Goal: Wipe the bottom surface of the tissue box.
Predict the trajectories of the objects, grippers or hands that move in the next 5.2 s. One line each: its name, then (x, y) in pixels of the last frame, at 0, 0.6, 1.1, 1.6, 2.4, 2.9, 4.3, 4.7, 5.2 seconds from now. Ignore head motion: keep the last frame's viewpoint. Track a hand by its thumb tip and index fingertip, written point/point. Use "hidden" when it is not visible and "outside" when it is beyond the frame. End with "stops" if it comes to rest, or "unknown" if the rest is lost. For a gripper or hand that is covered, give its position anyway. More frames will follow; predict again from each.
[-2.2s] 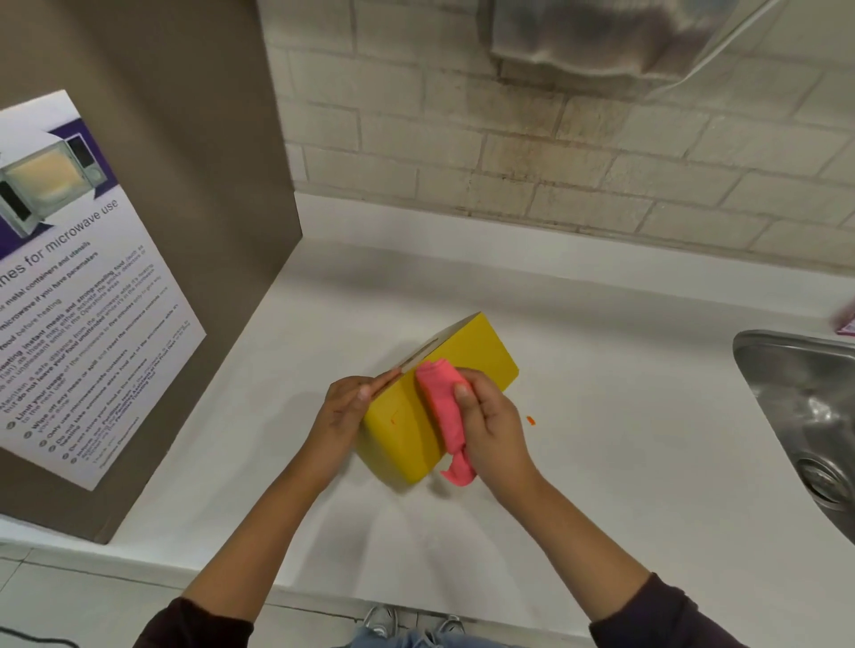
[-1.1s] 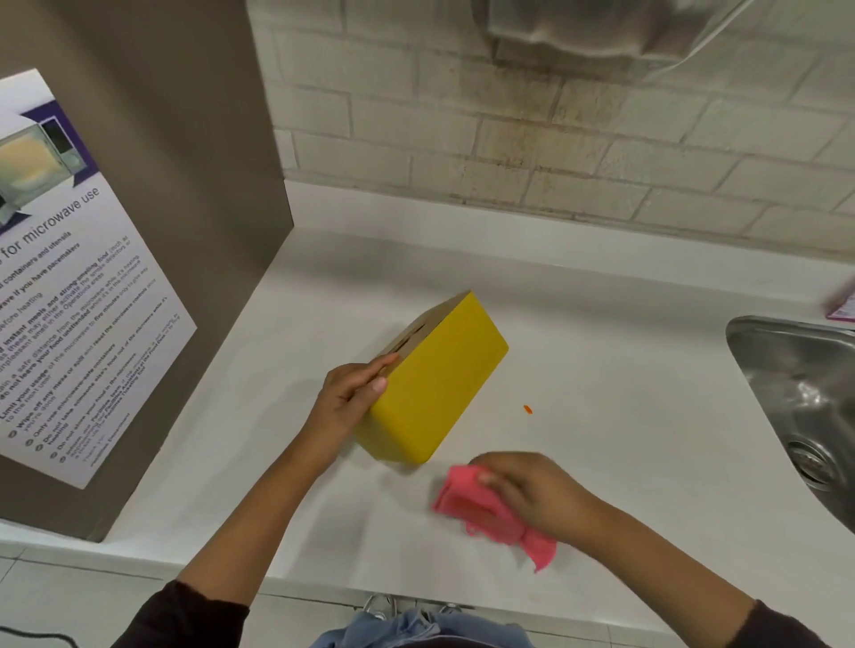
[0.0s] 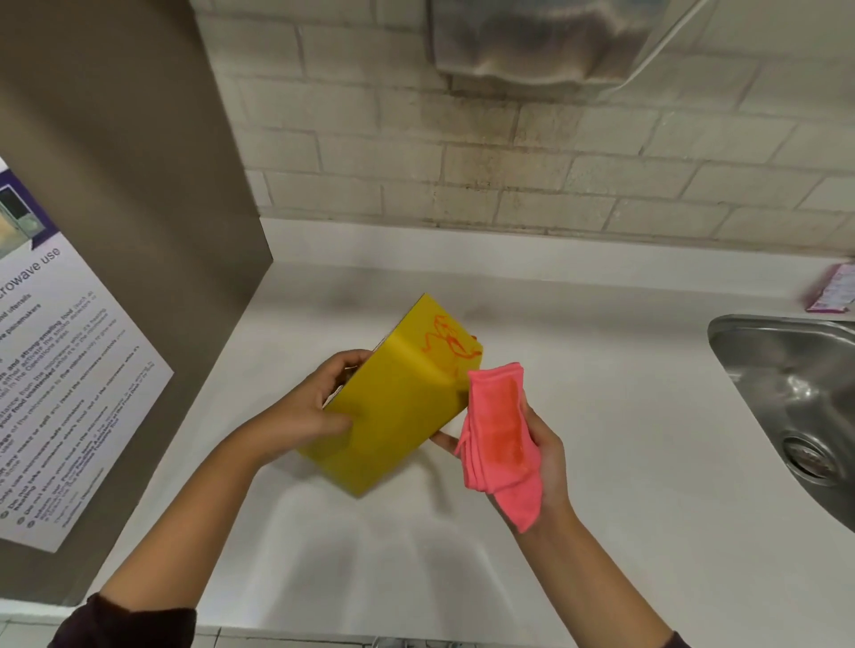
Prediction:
yellow tissue box: (394, 394) (361, 396) (379, 402) (386, 404) (376, 402) (378, 402) (390, 421) (381, 417) (380, 416)
pink cleaning cloth: (500, 441) (473, 489) (482, 482) (485, 480) (470, 476) (449, 502) (479, 411) (436, 370) (437, 374)
left hand: (362, 422)/(380, 357) (303, 363)/(328, 377) (323, 376)/(341, 384) (333, 383)/(350, 388) (322, 377)/(338, 386) (325, 377)/(342, 384) (341, 391)/(363, 391) (338, 386)/(359, 388) (336, 383)/(359, 384)
right hand: (506, 394)/(470, 389) (485, 434)/(464, 442) (524, 458)/(515, 437) (501, 533)/(492, 526) (506, 449)/(507, 449) (456, 528)/(452, 529) (488, 397)/(476, 368) (435, 375)/(436, 324) (438, 367)/(431, 323)

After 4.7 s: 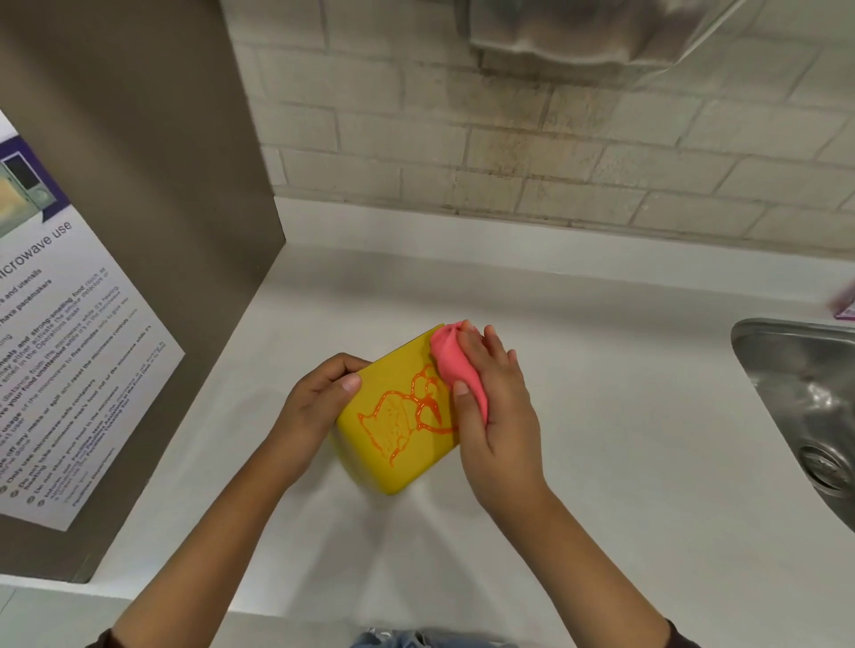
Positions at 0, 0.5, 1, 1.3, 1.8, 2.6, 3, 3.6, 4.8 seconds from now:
yellow tissue box: (398, 412) (400, 411) (402, 422) (401, 414) (402, 414) (397, 410) (401, 408) (409, 395) (396, 406)
pink cleaning cloth: (458, 366) (463, 371) (450, 380) (455, 368) (443, 384) (423, 375) (434, 399) (408, 423) (545, 401)
left hand: (356, 378)/(376, 380) (354, 375)/(376, 376) (357, 378)/(378, 376) (354, 378)/(375, 375) (355, 380)/(378, 374) (347, 369)/(373, 372) (355, 378)/(376, 378) (349, 363)/(368, 377) (346, 429)/(365, 381)
right hand: (457, 372)/(460, 318) (462, 363)/(455, 317) (436, 402)/(431, 345) (445, 378)/(450, 330) (434, 401)/(433, 347) (421, 377)/(406, 335) (442, 394)/(413, 355) (410, 419)/(369, 406) (567, 400)/(530, 362)

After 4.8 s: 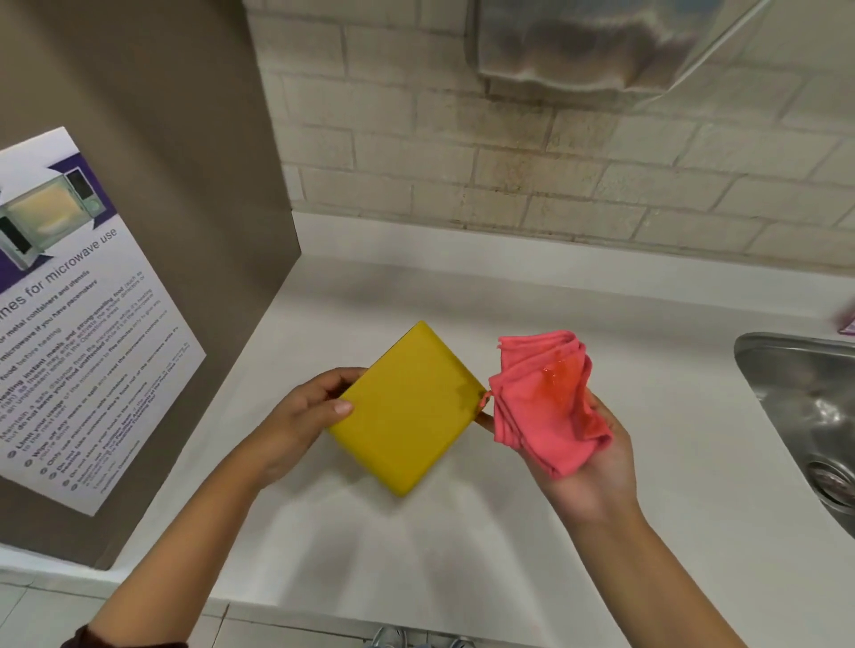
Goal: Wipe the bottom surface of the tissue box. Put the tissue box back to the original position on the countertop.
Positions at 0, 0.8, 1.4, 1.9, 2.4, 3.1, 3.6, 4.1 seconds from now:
yellow tissue box: (405, 408) (383, 414) (381, 423) stops
pink cleaning cloth: (548, 402) (508, 453) (522, 484) (568, 499) (814, 571) outside outside hidden
left hand: (361, 419)/(377, 378) (411, 486)/(369, 412) (411, 467)/(393, 443) (517, 440)/(530, 449) (753, 492)/(771, 505) (705, 460)/(727, 468) (418, 430)/(435, 433) (333, 459)/(326, 419)
right hand: (565, 392)/(533, 360) (517, 430)/(487, 416) (549, 469)/(517, 452) (596, 504)/(588, 481) outside (828, 528)/(819, 511) (503, 481)/(519, 419) (374, 513)/(424, 398)

